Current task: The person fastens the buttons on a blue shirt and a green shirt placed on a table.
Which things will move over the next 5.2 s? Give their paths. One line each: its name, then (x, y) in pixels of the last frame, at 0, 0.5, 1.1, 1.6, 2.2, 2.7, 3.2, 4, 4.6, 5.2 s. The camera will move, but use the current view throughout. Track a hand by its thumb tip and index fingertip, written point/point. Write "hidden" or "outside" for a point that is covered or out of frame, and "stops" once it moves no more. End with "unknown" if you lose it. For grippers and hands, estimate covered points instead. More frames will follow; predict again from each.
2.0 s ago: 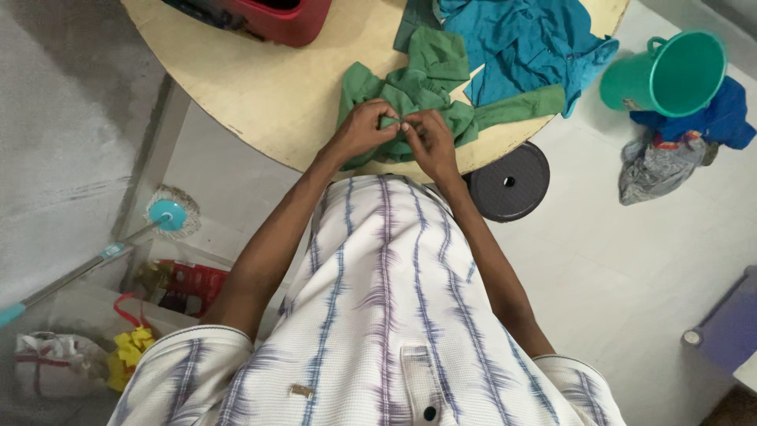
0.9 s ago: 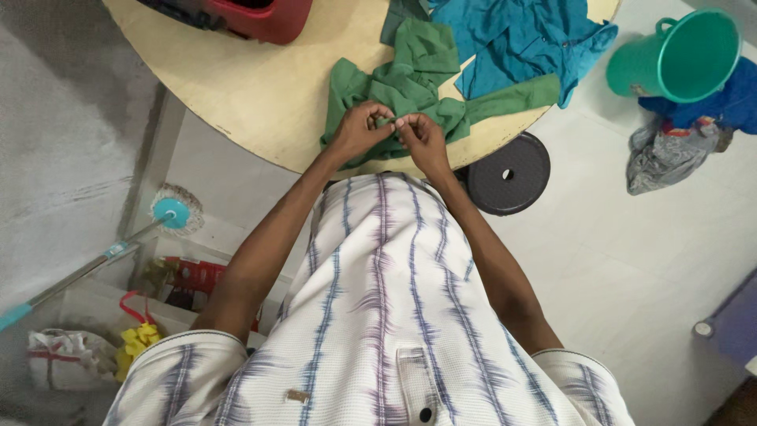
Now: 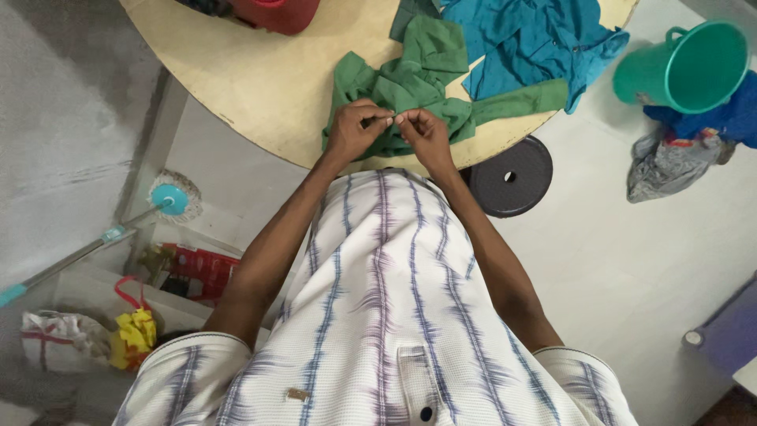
left hand: (387, 121)/(390, 114) (390, 119)/(388, 115) (392, 119)/(390, 110) (389, 116)/(387, 111) (395, 116)/(393, 112) (393, 112)/(390, 108) (393, 101)/(389, 102) (400, 121)/(396, 110) (396, 121)/(396, 112) (395, 116)/(394, 108)
right hand: (400, 119)/(398, 120) (400, 121)/(401, 121) (404, 118)/(402, 117) (400, 115)/(399, 116) (405, 117)/(404, 115) (405, 114)/(403, 114) (404, 105)/(404, 107) (414, 112)/(411, 115) (408, 116)/(406, 113) (407, 117)/(408, 110)

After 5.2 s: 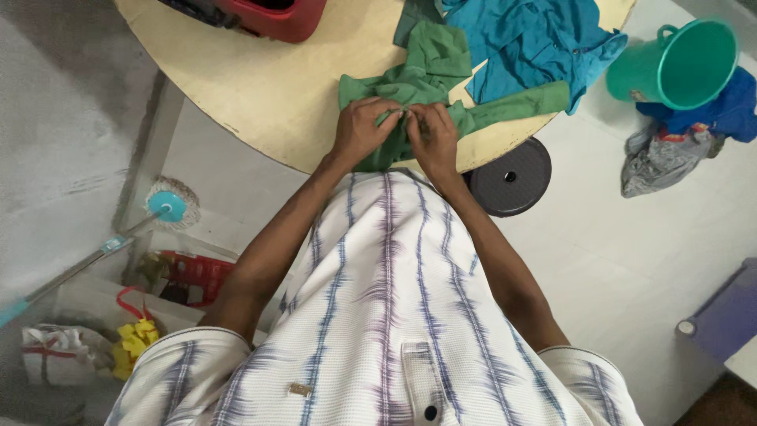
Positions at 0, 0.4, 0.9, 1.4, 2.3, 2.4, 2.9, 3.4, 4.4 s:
left hand: (399, 115)/(398, 106) (388, 119)/(380, 112) (383, 114)/(372, 112) (395, 120)/(390, 110) (393, 112)/(390, 102) (393, 111)/(391, 102) (397, 120)/(394, 111) (401, 124)/(398, 113) (393, 120)/(389, 118)
right hand: (411, 115)/(411, 108) (430, 105)/(431, 106) (453, 94)/(453, 94) (456, 93)/(456, 91) (404, 111)/(408, 111) (404, 111)/(407, 112) (408, 121)/(408, 119) stops

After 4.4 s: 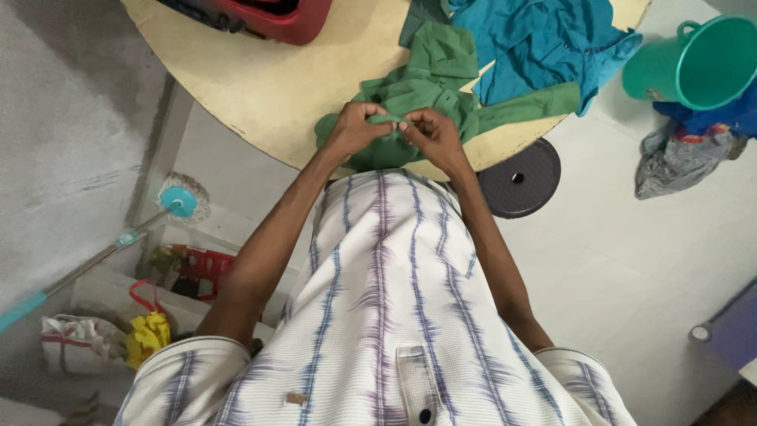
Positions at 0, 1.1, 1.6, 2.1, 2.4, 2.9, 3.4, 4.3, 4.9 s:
left hand: (392, 125)/(389, 123) (402, 132)/(401, 121) (399, 127)/(395, 120) (381, 124)/(376, 119) (375, 120)/(368, 117) (386, 136)/(379, 138) (388, 141)/(385, 138) (397, 137)/(393, 125) (394, 137)/(391, 130)
right hand: (404, 126)/(406, 123) (412, 127)/(411, 128) (406, 128)/(407, 126) (428, 114)/(431, 119) (432, 112)/(434, 117) (436, 113)/(439, 115) (421, 117)/(424, 107) (407, 132)/(406, 135) (404, 134)/(405, 134)

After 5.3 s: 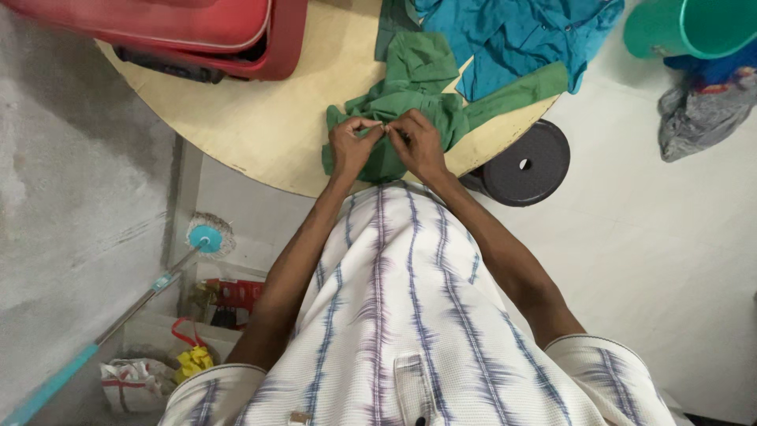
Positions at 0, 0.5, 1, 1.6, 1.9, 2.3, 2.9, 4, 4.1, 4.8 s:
green button-up shirt: (405, 103) (407, 102) (402, 102) (404, 99) (401, 99) (402, 121) (418, 107) (401, 102) stops
left hand: (381, 127)/(379, 123) (385, 128)/(378, 125) (384, 125)/(378, 119) (382, 123)/(378, 117) (381, 115)/(378, 109) (347, 103)/(344, 99) (412, 114)/(406, 101) (412, 115)/(411, 110) stops
right hand: (389, 129)/(392, 127) (390, 126)/(392, 125) (393, 126)/(394, 124) (393, 120)/(394, 119) (407, 110)/(408, 108) (537, 93)/(575, 84) (472, 104)/(471, 100) (416, 131)/(431, 111) (417, 130)/(429, 115) (426, 124)/(426, 115)

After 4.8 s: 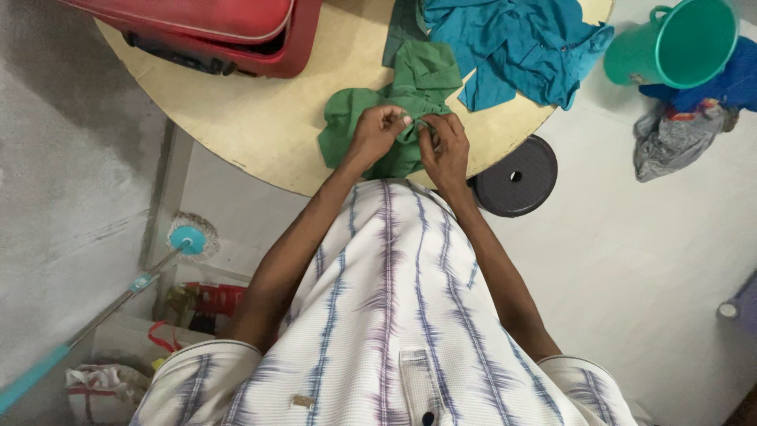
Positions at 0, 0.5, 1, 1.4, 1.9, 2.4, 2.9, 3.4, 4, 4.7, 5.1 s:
green button-up shirt: (405, 106) (399, 103) (391, 113) (383, 110) (386, 106) (388, 108) (386, 111) (388, 110) (389, 110) (387, 104) (388, 103)
left hand: (409, 120)/(407, 121) (405, 123)/(406, 126) (330, 97)/(333, 97) (234, 103)/(234, 100) (336, 94)/(337, 89) (438, 117)/(432, 84) (421, 113)/(423, 100) (410, 101)/(417, 88) (428, 117)/(416, 93) (408, 111)/(410, 108) (416, 116)/(414, 117)
right hand: (423, 129)/(424, 120) (417, 134)/(415, 123) (423, 124)/(424, 125) (435, 100)/(459, 88) (438, 95)/(452, 81) (487, 83)/(486, 62) (481, 74)/(477, 61) (423, 120)/(428, 100) (454, 105)/(446, 98) (437, 126)/(432, 110) (425, 119)/(426, 113)

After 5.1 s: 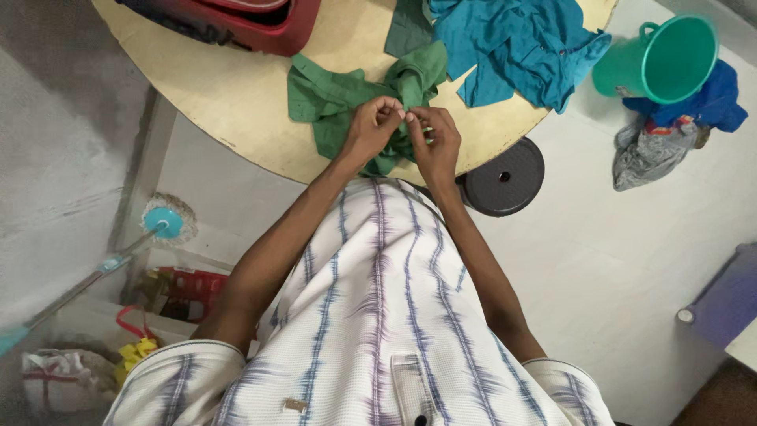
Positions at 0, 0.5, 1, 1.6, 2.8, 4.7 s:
left hand: (402, 113)/(400, 114) (404, 118)/(403, 118) (405, 114)/(406, 115) (406, 112)/(407, 114) (361, 115)/(361, 112) (411, 37)/(410, 22)
right hand: (411, 117)/(412, 112) (413, 123)/(417, 123) (411, 120)/(418, 121) (415, 117)/(422, 117) (411, 120)/(424, 110) outside

